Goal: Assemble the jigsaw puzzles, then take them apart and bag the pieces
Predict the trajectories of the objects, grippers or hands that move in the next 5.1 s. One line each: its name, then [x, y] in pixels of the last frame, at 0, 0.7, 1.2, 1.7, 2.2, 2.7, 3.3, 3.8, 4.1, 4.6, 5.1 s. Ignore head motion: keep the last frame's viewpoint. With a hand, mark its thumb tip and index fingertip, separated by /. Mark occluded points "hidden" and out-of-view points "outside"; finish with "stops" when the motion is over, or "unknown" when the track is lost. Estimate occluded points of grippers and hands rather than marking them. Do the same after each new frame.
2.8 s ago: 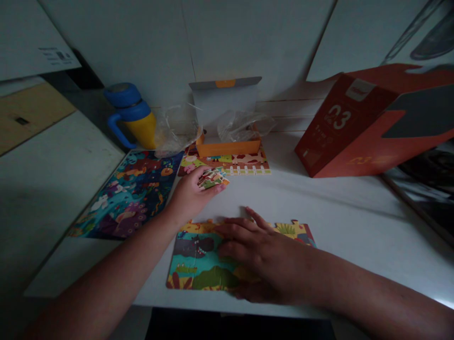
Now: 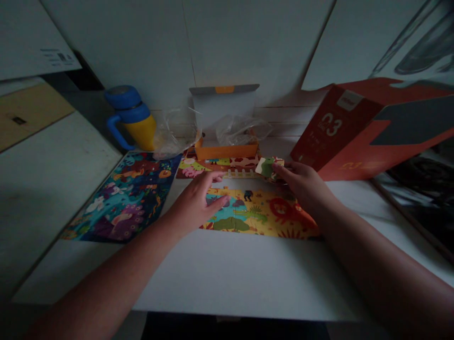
small stack of loose puzzle pieces: [270, 168] [259, 169] stops
left hand: [226, 198]/[224, 177] [223, 196]/[221, 191] [210, 199]/[203, 188] [212, 204]/[204, 191] [203, 207]/[193, 192] [204, 208]/[195, 191] [206, 201]/[200, 196] [212, 199]/[204, 196] [215, 205]/[206, 202] [220, 203]/[217, 194] [222, 209]/[219, 190]
right hand: [272, 163]/[271, 171] [267, 166]/[267, 168] [296, 159]/[298, 168] [292, 181]/[305, 187] [287, 191]/[292, 192] [288, 212]/[289, 194] [289, 212]/[291, 195] [283, 203]/[288, 203] [279, 202]/[287, 197] [269, 208]/[271, 199] [271, 215]/[266, 194]

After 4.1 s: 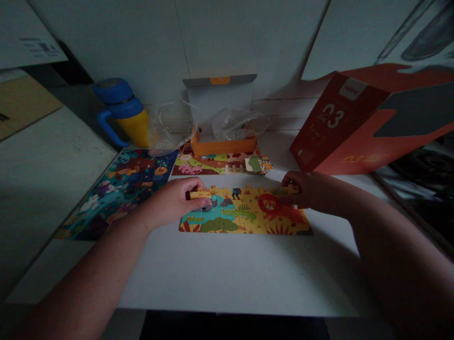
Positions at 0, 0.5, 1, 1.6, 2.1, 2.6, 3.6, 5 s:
jungle animal jigsaw puzzle: [244, 212] [243, 212] [244, 212] [243, 217] [239, 218] [236, 220] [234, 223] [226, 228]
left hand: [211, 202]/[202, 199] [217, 200]/[213, 191] [219, 206]/[216, 186] [220, 211]/[210, 190] [220, 211]/[219, 190] [219, 195]/[219, 184] [232, 215]/[231, 189] [231, 203]/[228, 192]
right hand: [276, 198]/[285, 193] [266, 205]/[268, 195] [269, 211]/[264, 189] [265, 206]/[268, 200] [252, 214]/[250, 209] [245, 219]/[245, 213] [247, 212]/[243, 188] [248, 240]/[242, 232]

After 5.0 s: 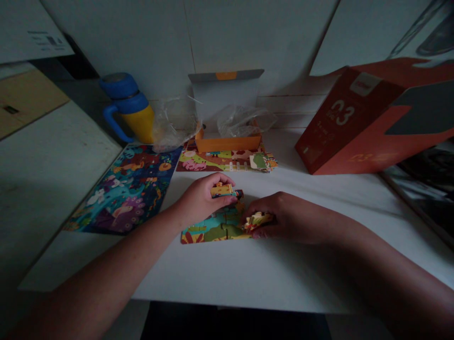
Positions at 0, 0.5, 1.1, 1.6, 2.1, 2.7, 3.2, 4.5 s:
jungle animal jigsaw puzzle: [236, 222] [241, 224] [248, 226] [246, 230] [254, 218] [260, 197] [270, 199] [279, 223]
left hand: [236, 199]/[233, 188] [240, 219]/[236, 209] [246, 249]/[239, 214] [246, 253]/[238, 220] [242, 228]/[238, 215] [233, 201]/[231, 195] [219, 210]/[213, 201] [223, 237]/[219, 213]
right hand: [253, 236]/[247, 228] [261, 238]/[259, 228] [263, 240]/[252, 217] [257, 247]/[251, 222] [256, 237]/[250, 210] [254, 202]/[252, 192] [267, 209]/[262, 195] [285, 244]/[271, 217]

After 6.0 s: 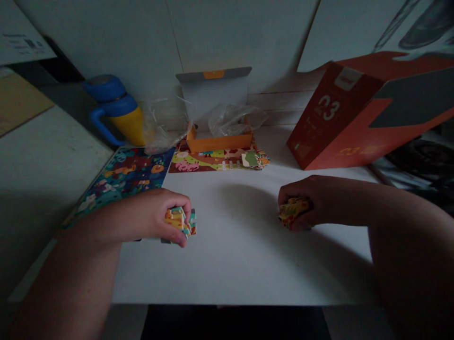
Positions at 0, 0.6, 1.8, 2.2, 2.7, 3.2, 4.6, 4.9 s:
jungle animal jigsaw puzzle: [292, 212] [290, 212] [278, 207] [244, 210] [232, 204] [233, 202] [267, 157] [267, 157]
left hand: [189, 241]/[184, 224] [189, 229]/[190, 210] [198, 222]/[191, 204] [217, 199]/[216, 192] [225, 189]/[226, 189] [220, 187]/[227, 193] [253, 133]/[257, 144] [261, 137]/[261, 151]
right hand: [295, 230]/[286, 215] [294, 230]/[282, 202] [280, 224]/[274, 203] [243, 220]/[238, 210] [226, 220]/[236, 200] [222, 219]/[227, 199] [259, 153]/[268, 156] [256, 158]/[270, 155]

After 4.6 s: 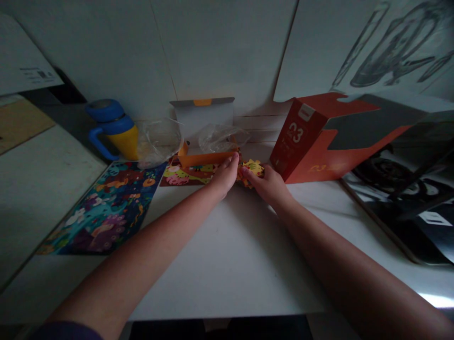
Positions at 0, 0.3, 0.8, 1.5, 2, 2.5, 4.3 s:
jungle animal jigsaw puzzle: [250, 172] [251, 173] [251, 176] [261, 165] [257, 167] [243, 182] hidden
clear plastic bag: [222, 139] [222, 139] [222, 139] [223, 137] [236, 139] [238, 147] [265, 206]
left hand: [237, 152]/[242, 161] [243, 156]/[245, 167] [242, 156]/[244, 166] [224, 150]/[223, 145] [219, 138]/[218, 142] [216, 148]/[218, 143] [275, 190]/[266, 178]
right hand: [242, 169]/[252, 171] [240, 173]/[254, 171] [239, 178]/[255, 165] [252, 163]/[259, 158] [249, 173]/[259, 156] [236, 195]/[243, 160] [235, 205]/[231, 181]

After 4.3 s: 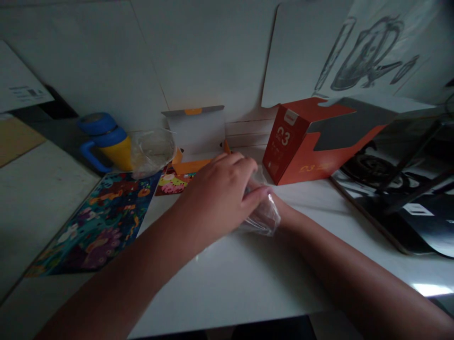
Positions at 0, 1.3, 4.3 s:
jungle animal jigsaw puzzle: hidden [231, 204] [340, 124]
clear plastic bag: [258, 210] [232, 196] [364, 123]
left hand: [266, 194]/[256, 182] [233, 172]/[237, 187] [148, 139]/[142, 144]
right hand: [229, 210]/[224, 187] [258, 165]/[260, 169] [365, 131]/[373, 125]

